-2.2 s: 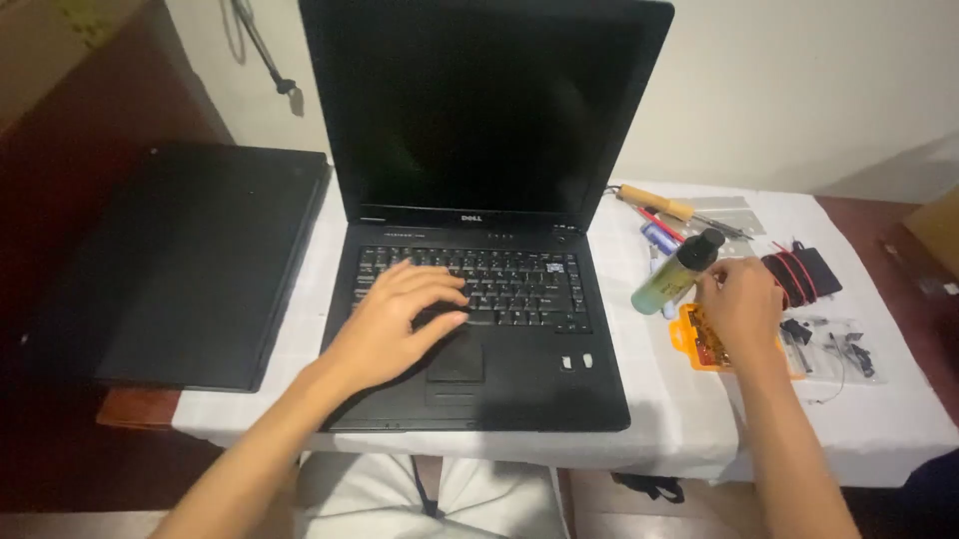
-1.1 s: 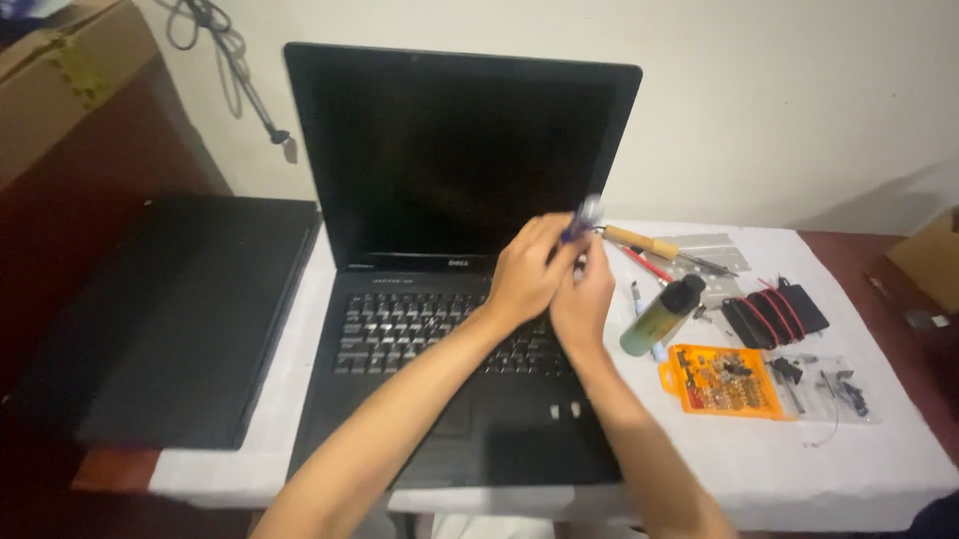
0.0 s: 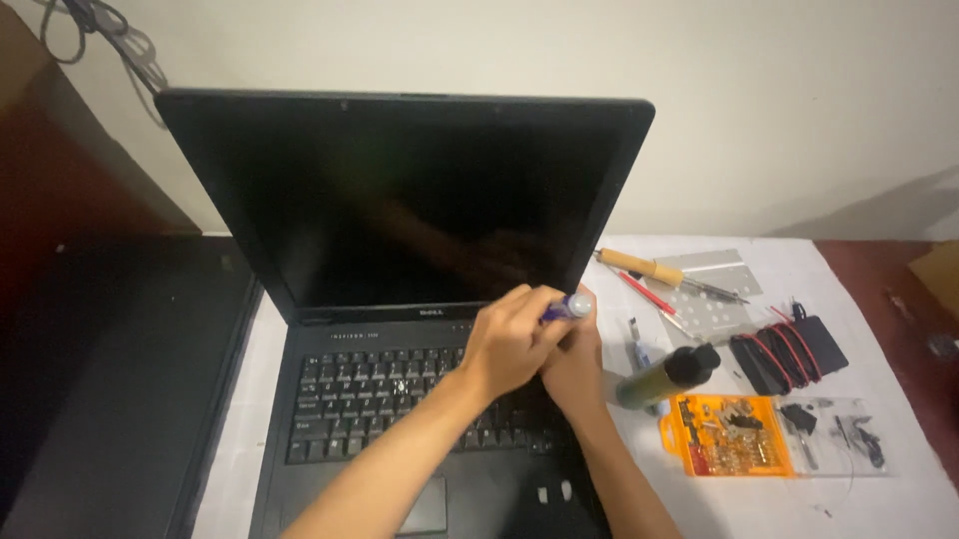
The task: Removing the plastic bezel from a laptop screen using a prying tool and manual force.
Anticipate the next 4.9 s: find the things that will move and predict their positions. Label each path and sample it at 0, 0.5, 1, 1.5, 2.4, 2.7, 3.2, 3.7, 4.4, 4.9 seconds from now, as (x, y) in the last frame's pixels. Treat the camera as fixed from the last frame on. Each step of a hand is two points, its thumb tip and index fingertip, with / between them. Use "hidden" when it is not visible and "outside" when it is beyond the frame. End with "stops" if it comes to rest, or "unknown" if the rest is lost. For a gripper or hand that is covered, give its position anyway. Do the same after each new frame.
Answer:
blue and grey screwdriver: (563, 310) (563, 295) (560, 291) (585, 292) (600, 320) (589, 327) (534, 317) (578, 310) (583, 321) (558, 313)
left hand: (576, 317)/(563, 306) (571, 313)/(560, 294) (574, 309)/(561, 295) (566, 311)/(573, 292) (555, 325)/(565, 318) (554, 327)/(562, 319) (545, 323)/(541, 315) (552, 320)/(559, 311) stops
right hand: (533, 324)/(558, 299) (531, 328)/(563, 296) (524, 320)/(550, 296) (554, 318)/(546, 309) (540, 337)/(546, 300) (536, 336)/(563, 295) (545, 328)/(543, 312) (536, 332)/(545, 304) (549, 331)/(554, 301) (546, 326)/(551, 307)

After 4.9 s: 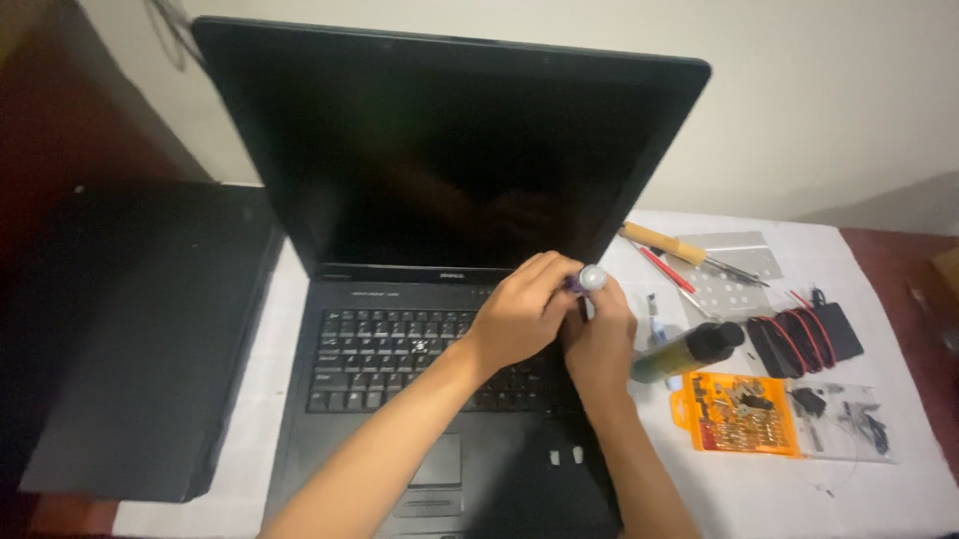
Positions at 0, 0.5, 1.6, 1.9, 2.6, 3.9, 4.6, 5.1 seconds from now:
blue and grey screwdriver: (583, 281) (280, 297) (256, 262) (230, 266) (274, 263) (186, 337) (204, 382) (212, 396)
Dell laptop screen with black bezel: (450, 162) (450, 162) (450, 162) (450, 162) (469, 180) (436, 293) (427, 340) (421, 355)
left hand: (578, 280)/(587, 280) (337, 274)/(347, 269) (284, 281)/(296, 276) (289, 281)/(279, 279) (326, 300)/(311, 286) (270, 366)/(220, 389) (269, 410)/(230, 441) (268, 433)/(227, 463)
right hand: (568, 294)/(574, 276) (549, 318)/(534, 322) (360, 249)/(358, 231) (685, 217)/(723, 187) (664, 218)/(636, 270) (611, 338)/(580, 398) (580, 391)/(586, 377) (571, 400)/(612, 453)

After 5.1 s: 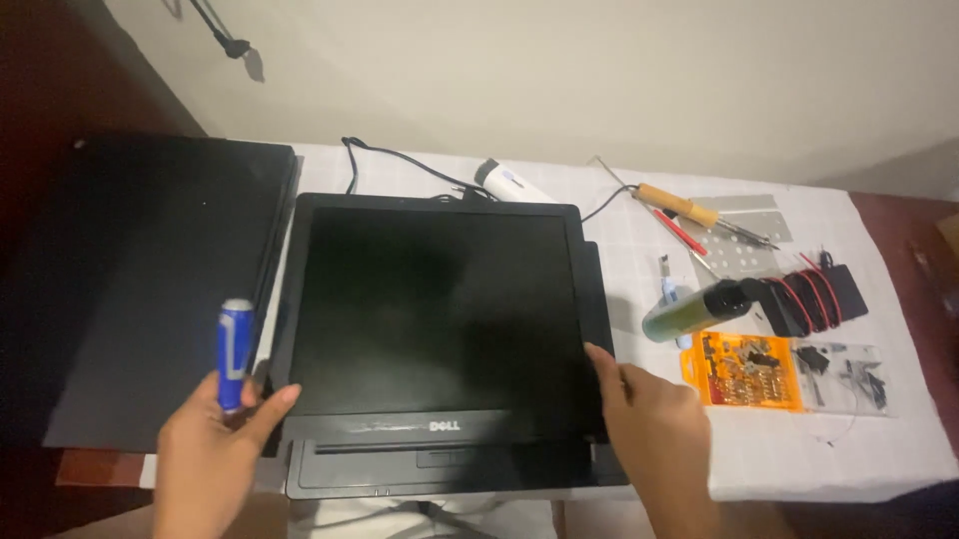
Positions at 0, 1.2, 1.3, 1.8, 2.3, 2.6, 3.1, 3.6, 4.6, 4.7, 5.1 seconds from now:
blue and grey screwdriver: (234, 359) (281, 280) (277, 279) (278, 282) (294, 285) (291, 289) (280, 290) (260, 294) stops
Dell laptop screen with black bezel: (441, 319) (449, 303) (448, 303) (453, 321) (439, 298) (446, 299) (438, 297) (442, 291) stops
white cleaning brush with dark bristles: (512, 184) (472, 223) (473, 228) (423, 401) (438, 240) (385, 271) (561, 251) (337, 331) (337, 299) (322, 301) (488, 278)
left hand: (290, 395)/(251, 424) (326, 308)/(298, 325) (325, 307)/(296, 320) (323, 315)/(295, 316) (326, 314)/(296, 328) (319, 311)/(299, 330) (308, 308)/(297, 330) (290, 320)/(284, 335) (290, 324)/(284, 336) (288, 324)/(280, 334) (296, 323)/(288, 341)
right hand: (588, 362)/(627, 412) (479, 236)/(466, 206) (476, 249)/(463, 217) (428, 429)/(406, 380) (436, 259)/(441, 214) (364, 285)/(392, 264) (550, 250)/(591, 251) (310, 342)/(357, 327) (315, 310)/(360, 297) (295, 314)/(342, 302) (475, 277)/(508, 294)

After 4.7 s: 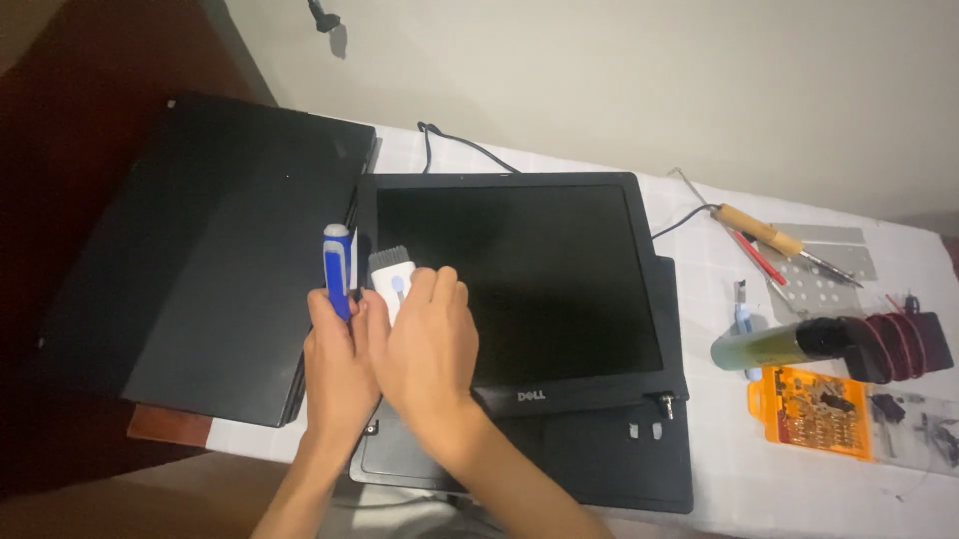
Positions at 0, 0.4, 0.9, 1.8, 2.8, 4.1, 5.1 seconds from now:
blue and grey screwdriver: (337, 275) (338, 276) (349, 276) (330, 272) (362, 279) (289, 290) (483, 289)
Dell laptop screen with black bezel: (517, 290) (519, 293) (513, 288) (519, 284) (526, 326) (520, 307) (484, 303)
white cleaning brush with dark bristles: (394, 284) (565, 281) (506, 210) (400, 280) (670, 340) (242, 276) (242, 276)
left hand: (361, 304)/(351, 312) (368, 304)/(358, 320) (370, 310)/(356, 315) (359, 306)/(351, 305) (414, 329)/(355, 310) (347, 323)/(311, 329) (488, 346)/(509, 319)
right hand: (371, 295)/(416, 288) (549, 278)/(579, 299) (483, 196)/(525, 211) (375, 289)/(412, 280) (667, 312)/(690, 305) (610, 343)/(622, 311) (638, 361)/(622, 328)

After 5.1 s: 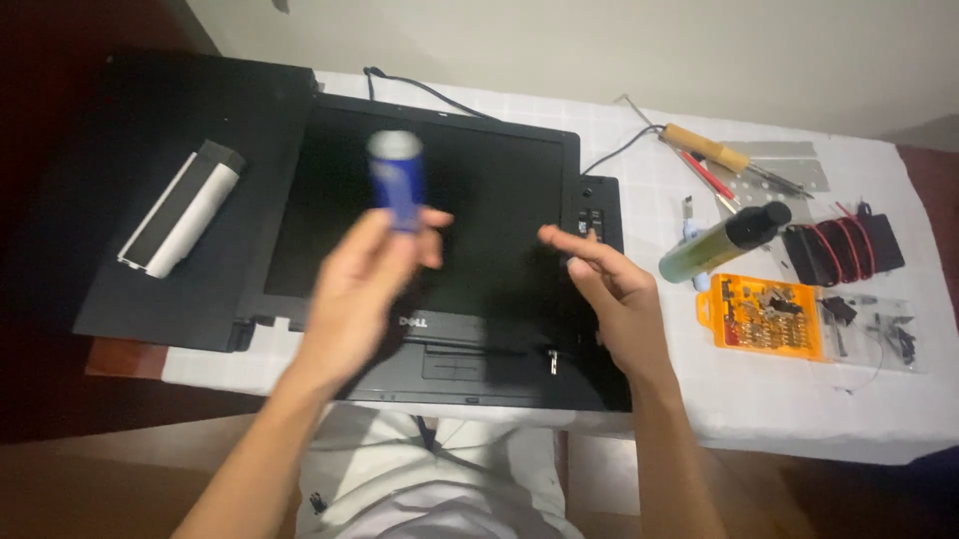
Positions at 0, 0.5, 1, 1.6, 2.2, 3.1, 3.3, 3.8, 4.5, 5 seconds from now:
blue and grey screwdriver: (399, 187) (577, 258) (628, 300) (611, 298) (616, 299) (614, 290) (643, 300) (616, 294) (604, 290) (605, 284)
left hand: (406, 240)/(433, 221) (588, 300)/(596, 296) (617, 335)/(615, 316) (604, 329)/(600, 294) (604, 345)/(601, 294) (581, 349)/(575, 333) (587, 357)/(591, 335) (587, 355)/(579, 340) (585, 357)/(579, 343) (584, 346)/(566, 331)
right hand: (569, 261)/(552, 231) (590, 304)/(578, 303) (659, 301)/(655, 245) (626, 265)/(601, 250) (603, 347)/(625, 249) (572, 339)/(582, 297) (575, 334)/(575, 302) stops

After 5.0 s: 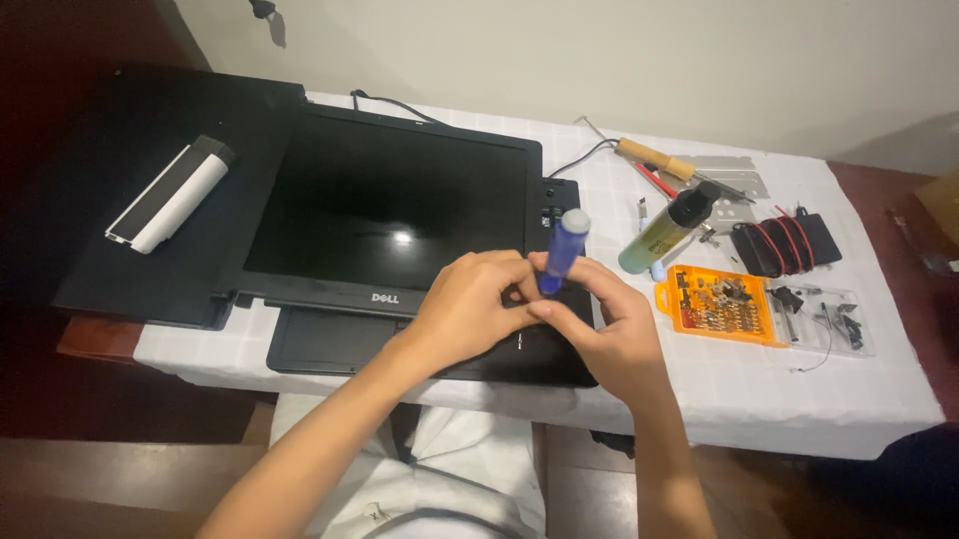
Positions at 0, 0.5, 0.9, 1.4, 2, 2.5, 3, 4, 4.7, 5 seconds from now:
blue and grey screwdriver: (562, 256) (572, 261) (540, 243) (500, 216) (466, 213) (479, 244) (542, 60) (561, 98) stops
left hand: (546, 318)/(530, 306) (546, 322)/(541, 311) (541, 311)/(530, 304) (529, 289)/(518, 286) (518, 280)/(508, 281) (524, 317)/(514, 316) (561, 141)/(552, 140) (546, 152)/(553, 152) (547, 155)/(551, 145) (538, 158)/(541, 152)
right hand: (530, 303)/(533, 268) (534, 301)/(535, 270) (555, 314)/(549, 306) (542, 330)/(539, 327) (544, 316)/(552, 311) (652, 302)/(662, 287) (590, 155)/(582, 140) (533, 130)/(551, 118) (552, 119)/(540, 113) (531, 129)/(556, 110)

